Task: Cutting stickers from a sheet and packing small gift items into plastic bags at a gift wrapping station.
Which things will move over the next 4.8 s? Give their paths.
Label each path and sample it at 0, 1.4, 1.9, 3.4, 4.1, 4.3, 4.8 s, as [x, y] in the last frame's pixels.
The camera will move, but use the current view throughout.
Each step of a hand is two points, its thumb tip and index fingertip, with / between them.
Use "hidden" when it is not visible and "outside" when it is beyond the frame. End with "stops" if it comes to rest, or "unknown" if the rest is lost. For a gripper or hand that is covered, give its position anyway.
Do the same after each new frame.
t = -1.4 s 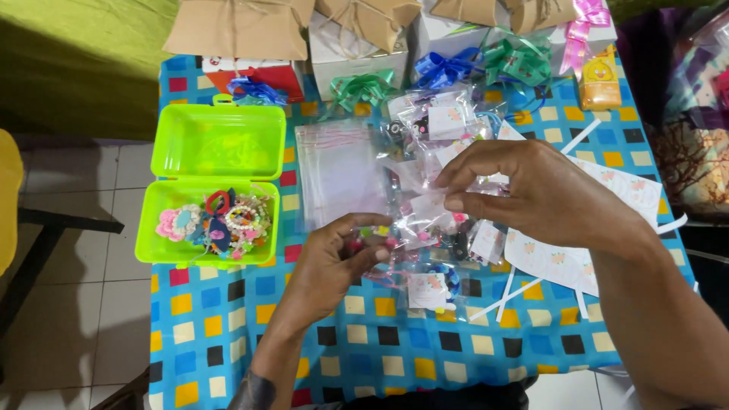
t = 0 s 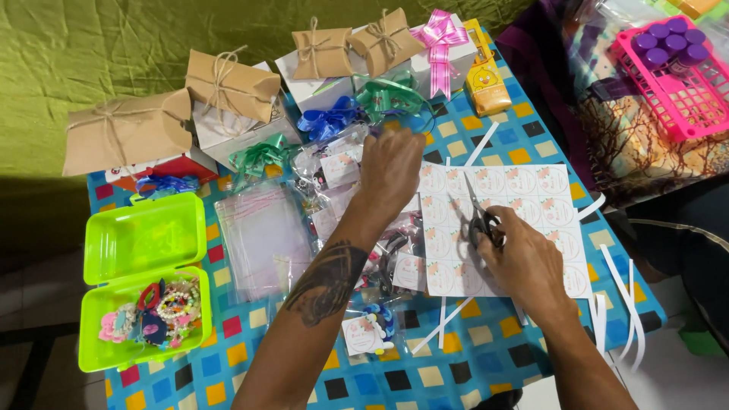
black-handled scissors: [481, 219] [391, 317] [388, 312] [386, 310] [388, 308] [387, 306] [385, 302]
floral sticker sheet: [501, 230] [447, 257] [442, 256] [439, 256] stops
left hand: [411, 162]/[419, 154] [353, 284]/[355, 261] [354, 285]/[355, 262] [353, 287]/[352, 261] [351, 288]/[350, 270] stops
right hand: [482, 240]/[491, 213] [402, 334]/[389, 330] [398, 335]/[387, 327] [395, 334]/[389, 329] [394, 330]/[389, 325] stops

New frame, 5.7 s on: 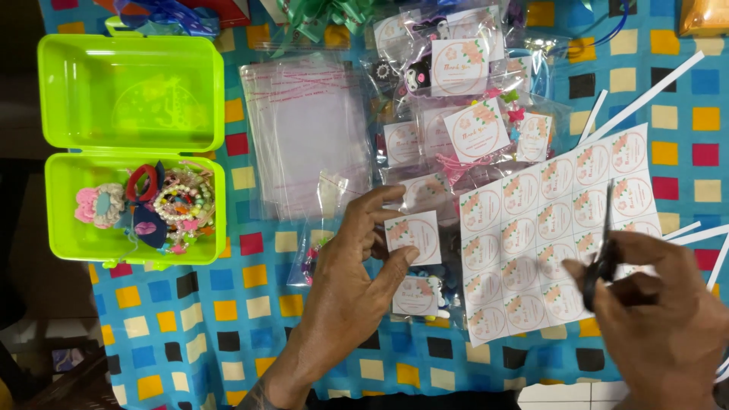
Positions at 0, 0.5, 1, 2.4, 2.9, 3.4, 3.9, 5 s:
black-handled scissors: [604, 253] [616, 227] [607, 245] stops
single square floral sticker: [412, 238] [375, 249] [390, 281] [337, 188] [350, 244] [348, 248] [356, 233] [348, 237]
clear plastic bag with colorful trinkets: [316, 241] hidden hidden [338, 258] [344, 260] [334, 264] [340, 242] [339, 232]
left hand: [412, 249]/[401, 190] [370, 255]/[357, 199] [367, 273]/[368, 225] [329, 234]/[331, 229] [333, 234]/[327, 235] [333, 240]/[323, 227] [338, 250]/[331, 217] [345, 258]/[313, 182]
right hand: [570, 271]/[612, 239] [618, 255]/[645, 205] [526, 283]/[532, 226] [358, 172]/[362, 176] [359, 218]/[369, 228] [355, 240]/[363, 232] [378, 237]/[379, 218] [372, 228]/[371, 201]

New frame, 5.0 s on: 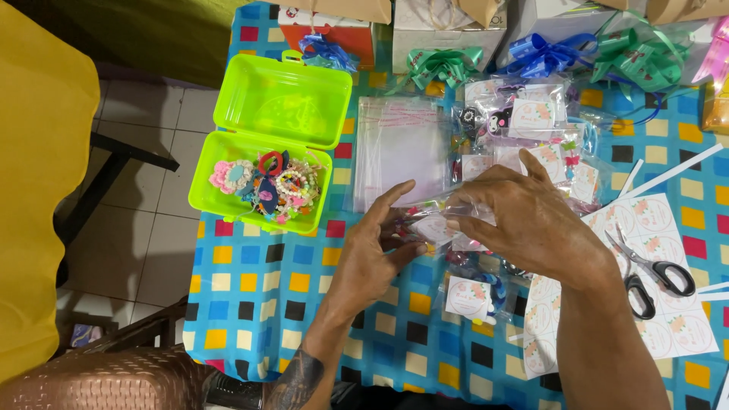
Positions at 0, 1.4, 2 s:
single square floral sticker: [434, 228] [425, 228] [494, 225]
clear plastic bag with colorful trinkets: [421, 228] [416, 209] [468, 238]
left hand: [429, 244]/[414, 183] [373, 202]/[342, 170] [431, 251]/[434, 239]
right hand: [451, 227]/[450, 209] [466, 195]/[464, 187] [495, 265]/[500, 253]

